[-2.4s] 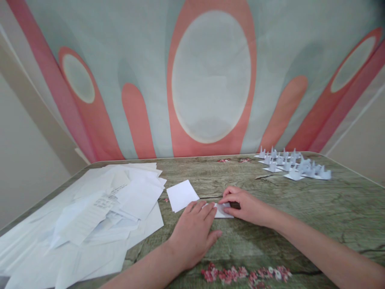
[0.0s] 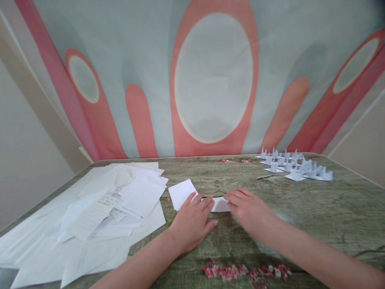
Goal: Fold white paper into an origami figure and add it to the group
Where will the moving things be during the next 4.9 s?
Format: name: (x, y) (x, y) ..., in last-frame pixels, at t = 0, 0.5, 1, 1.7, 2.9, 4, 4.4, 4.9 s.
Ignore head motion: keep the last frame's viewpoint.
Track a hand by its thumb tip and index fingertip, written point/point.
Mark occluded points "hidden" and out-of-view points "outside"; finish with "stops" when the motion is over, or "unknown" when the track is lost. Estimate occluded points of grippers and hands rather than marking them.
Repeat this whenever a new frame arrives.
left hand: (218, 221)/(217, 203) (220, 226)/(219, 210) (223, 229)/(219, 213) (214, 230)/(206, 214) (211, 218)/(215, 204) (214, 208)/(210, 215) (211, 204)/(209, 212) (212, 207)/(210, 215)
right hand: (231, 209)/(228, 212) (225, 211)/(219, 209) (224, 215)/(218, 206) (232, 213)/(228, 210) (222, 211)/(222, 202) (219, 203)/(223, 211) (219, 205)/(221, 215) (224, 199)/(224, 206)

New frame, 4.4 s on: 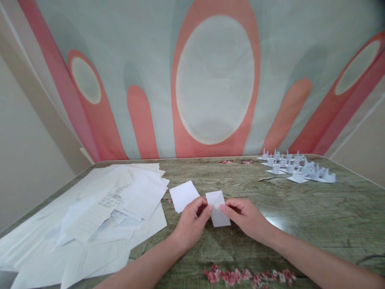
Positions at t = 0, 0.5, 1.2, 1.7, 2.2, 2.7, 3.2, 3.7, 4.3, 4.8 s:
left hand: (214, 206)/(211, 214) (215, 210)/(212, 218) (205, 211)/(214, 214) (209, 212)/(216, 216) (210, 207)/(210, 199) (215, 212)/(216, 201) (212, 207)/(212, 198) stops
right hand: (222, 207)/(224, 218) (226, 202)/(226, 209) (228, 213)/(225, 210) (227, 210)/(223, 205) (226, 208)/(225, 203) (229, 202)/(229, 200) (230, 200)/(225, 195) (228, 202)/(225, 198) (228, 202)/(227, 195) (229, 200)/(227, 195)

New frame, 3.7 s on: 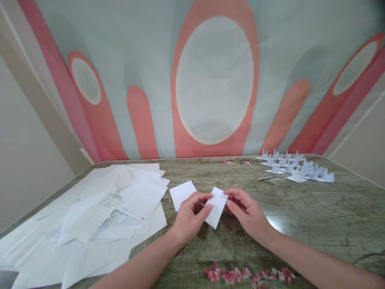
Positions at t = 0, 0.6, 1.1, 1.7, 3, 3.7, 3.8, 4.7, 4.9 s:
white folded origami paper: (216, 208) (216, 208) (215, 208) (216, 209) (217, 213) (217, 214) (217, 215) (214, 216) (213, 215)
left hand: (212, 206)/(213, 199) (212, 206)/(213, 198) (212, 206)/(212, 199) (213, 206)/(214, 200) (217, 215)/(215, 205) (220, 217)/(218, 206) (220, 221)/(219, 206) (218, 214)/(216, 210) (217, 212)/(214, 209)
right hand: (228, 202)/(225, 197) (228, 201)/(227, 194) (229, 199)/(227, 194) (229, 198)/(226, 197) (225, 206)/(221, 204) (224, 207)/(221, 205) (224, 208)/(221, 205) (223, 209)/(219, 209) (224, 209)/(219, 208)

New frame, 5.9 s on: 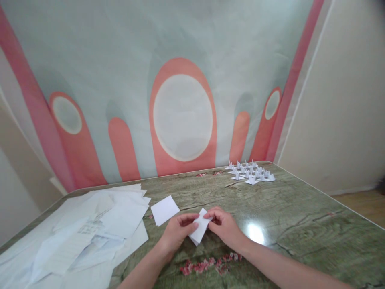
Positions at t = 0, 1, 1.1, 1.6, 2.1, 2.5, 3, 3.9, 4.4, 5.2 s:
white folded origami paper: (200, 227) (201, 237) (201, 238) (201, 239) (200, 239) (203, 231) (203, 231) (204, 235) (204, 235) (206, 241)
left hand: (199, 224)/(199, 217) (202, 235)/(203, 228) (202, 236)/(203, 229) (204, 240)/(204, 231) (201, 232)/(203, 232) (195, 223)/(202, 222) (199, 232)/(202, 220) (202, 234)/(205, 227) stops
right hand: (209, 224)/(204, 220) (210, 230)/(206, 228) (211, 231)/(205, 229) (209, 230)/(204, 229) (207, 229)/(205, 229) (210, 222)/(209, 224) (214, 225)/(210, 225) (211, 229)/(207, 229) (211, 229)/(206, 228) (211, 227)/(210, 232)

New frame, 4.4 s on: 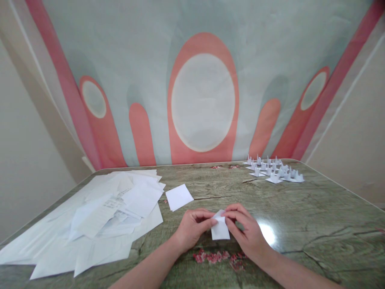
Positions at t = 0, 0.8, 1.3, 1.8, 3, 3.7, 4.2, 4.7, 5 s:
white folded origami paper: (220, 226) (222, 232) (223, 235) (220, 234) (216, 229) (217, 227) (218, 220) (219, 215) (217, 218)
left hand: (217, 222)/(220, 219) (217, 225)/(218, 218) (223, 228)/(221, 227) (220, 221)/(218, 224) (214, 219)/(214, 217) (215, 219)/(215, 220) (214, 218)/(213, 213) (211, 216)/(214, 212) (212, 216)/(212, 217)
right hand: (228, 221)/(223, 219) (228, 219)/(226, 223) (226, 223)/(224, 228) (228, 223)/(225, 228) (221, 224)/(223, 230) (225, 223)/(227, 231) (225, 218)/(228, 228) (225, 216)/(226, 224) (222, 221)/(223, 229)

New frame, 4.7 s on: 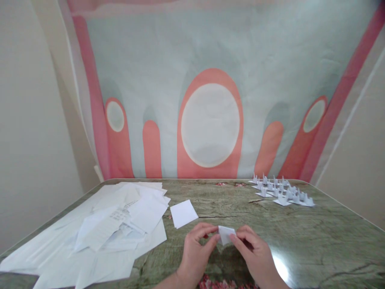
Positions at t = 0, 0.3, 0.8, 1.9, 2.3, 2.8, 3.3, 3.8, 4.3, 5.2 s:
white folded origami paper: (226, 235) (224, 239) (225, 240) (224, 245) (223, 246) (224, 247) (224, 249) (224, 252) (226, 251) (231, 259)
left hand: (218, 236)/(221, 232) (218, 236)/(219, 237) (220, 236)/(219, 239) (222, 242)/(220, 242) (219, 242)/(218, 244) (220, 244)/(221, 246) (222, 245)/(222, 245) (220, 245)/(222, 248) (222, 245)/(224, 248) (228, 251)/(223, 249)
right hand: (232, 237)/(233, 247) (229, 242)/(230, 252) (230, 243)/(225, 244) (226, 241)/(225, 245) (225, 243)/(221, 245) (227, 245)/(224, 245) (227, 244)/(222, 245) (227, 246)/(221, 246) (228, 242)/(221, 242) (229, 242)/(227, 251)

